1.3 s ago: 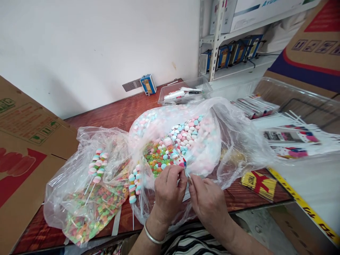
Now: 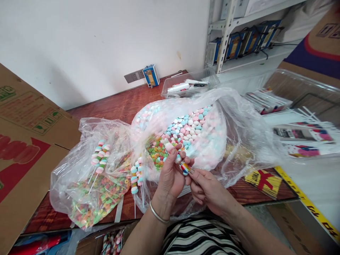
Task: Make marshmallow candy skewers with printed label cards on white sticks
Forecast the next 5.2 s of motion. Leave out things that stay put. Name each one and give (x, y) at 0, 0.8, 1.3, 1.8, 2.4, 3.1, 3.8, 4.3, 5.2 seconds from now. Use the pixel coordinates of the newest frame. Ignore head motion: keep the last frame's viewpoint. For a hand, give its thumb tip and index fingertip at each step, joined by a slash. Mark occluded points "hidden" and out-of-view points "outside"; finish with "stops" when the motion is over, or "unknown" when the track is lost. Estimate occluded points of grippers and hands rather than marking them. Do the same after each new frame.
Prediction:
marshmallow skewer in printed wrapper: (177, 158) (180, 164) (177, 160) (178, 163) (177, 162) (179, 162) (186, 157) (187, 155) (193, 152)
left hand: (175, 149)/(180, 146) (179, 150)/(182, 152) (183, 158)/(179, 146) (183, 156)/(181, 148) (180, 156)/(180, 149) (182, 154)/(185, 150) (192, 165)/(190, 152) (193, 163)/(191, 153) (192, 161)/(191, 161)
right hand: (189, 168)/(188, 183) (187, 172)/(186, 183) (191, 167)/(192, 182) (189, 171)/(194, 181) (190, 171)/(192, 171) (192, 172)/(187, 173) (193, 168)/(191, 171) (194, 166)/(193, 170) (198, 165)/(195, 165)

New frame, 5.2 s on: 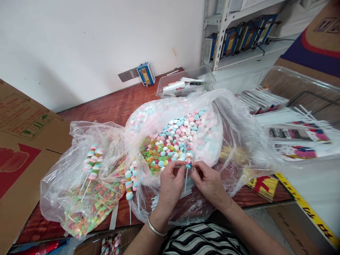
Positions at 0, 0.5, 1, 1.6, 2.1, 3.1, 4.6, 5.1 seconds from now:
marshmallow skewer in printed wrapper: (189, 155) (188, 157) (189, 157) (188, 157) (184, 156) (167, 162) (166, 162) (157, 174)
left hand: (187, 166)/(186, 165) (186, 168)/(190, 165) (186, 168)/(190, 168) (184, 167)/(186, 170) (191, 172)/(193, 173) (170, 150)/(169, 156) (169, 159)/(178, 163) (151, 156)/(153, 153)
right hand: (194, 169)/(190, 169) (194, 168)/(192, 170) (195, 168)/(192, 169) (193, 170)/(192, 170) (191, 167)/(194, 166) (188, 186)/(184, 186) (182, 186)/(176, 181) (186, 198)/(181, 189)

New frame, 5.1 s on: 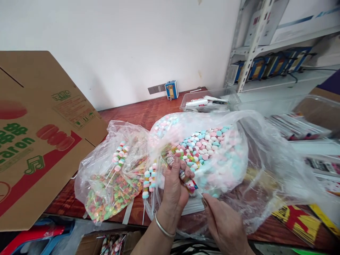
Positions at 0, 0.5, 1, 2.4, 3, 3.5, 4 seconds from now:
marshmallow skewer in printed wrapper: (182, 174) (184, 170) (182, 174) (181, 198) (182, 200) (184, 208) (182, 186)
left hand: (179, 157)/(180, 156) (193, 164)/(193, 178) (185, 165)/(190, 174) (184, 189)/(193, 202) (180, 184)/(191, 190) (189, 202)/(196, 203) (182, 178)/(187, 178)
right hand: (207, 206)/(202, 197) (201, 199)/(196, 202) (199, 201)/(197, 200) (199, 225)/(199, 229) (201, 226)/(196, 232) (207, 237)/(204, 253) (193, 211)/(200, 229)

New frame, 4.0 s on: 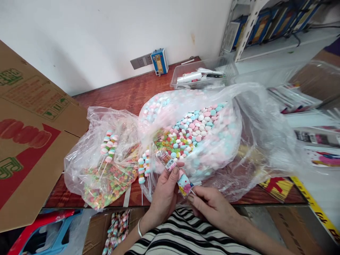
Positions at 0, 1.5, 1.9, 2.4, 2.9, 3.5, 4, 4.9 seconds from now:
marshmallow skewer in printed wrapper: (176, 173) (180, 153) (184, 155) (183, 159) (183, 156) (188, 158) (189, 157) (184, 146)
left hand: (175, 167)/(181, 164) (177, 153)/(182, 153) (185, 156)/(189, 155) (179, 143)/(179, 141) (178, 139)/(180, 139) (183, 140)/(185, 141) (176, 137)/(182, 137) (196, 159)/(201, 155)
right hand: (187, 196)/(194, 208) (191, 180)/(184, 163) (196, 168)/(193, 162) (195, 166)/(194, 166) (202, 177)/(192, 165) (199, 193)/(195, 164) (208, 175)/(202, 171) (202, 162)/(197, 160)

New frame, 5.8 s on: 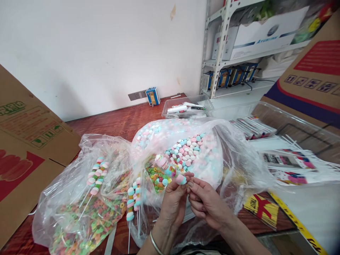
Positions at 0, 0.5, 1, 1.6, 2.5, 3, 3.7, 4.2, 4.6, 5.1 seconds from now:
marshmallow skewer in printed wrapper: (171, 171) (173, 172) (176, 181) (177, 191) (167, 184) (213, 196) (203, 186) (193, 179) (198, 182) (190, 216)
gold twist tie: hidden hidden hidden hidden hidden (194, 202) (194, 201) (193, 199) (194, 202) (199, 190)
left hand: (185, 182)/(186, 177) (184, 186)/(182, 183) (189, 200)/(186, 197) (198, 212)/(195, 202) (182, 204)/(178, 197) (192, 200)/(197, 209) (190, 200)/(192, 199) (193, 198)/(193, 195) (191, 202)/(194, 196) (174, 203)/(179, 193)
right hand: (188, 182)/(187, 187) (191, 198)/(190, 206) (194, 212)/(190, 199) (199, 213)/(194, 216) (247, 211)/(244, 212) (204, 220)/(202, 225) (196, 204)/(197, 210) (196, 201)/(191, 194) (198, 202)/(192, 204) (202, 196)/(203, 202)

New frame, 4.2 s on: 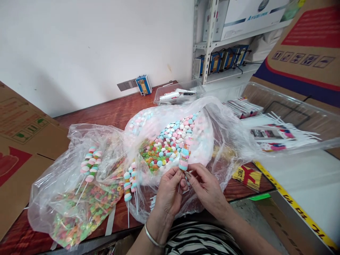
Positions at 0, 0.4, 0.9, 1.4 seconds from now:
marshmallow skewer in printed wrapper: (185, 155) (190, 157) (183, 186) (178, 195)
gold twist tie: (185, 172) (187, 175) (190, 164) (184, 178)
left hand: (184, 170)/(185, 169) (183, 175)/(186, 170) (167, 175)/(171, 166) (152, 182)/(189, 189)
right hand: (188, 174)/(184, 169) (190, 174)/(185, 176) (193, 167)/(195, 173) (188, 177)/(191, 184)

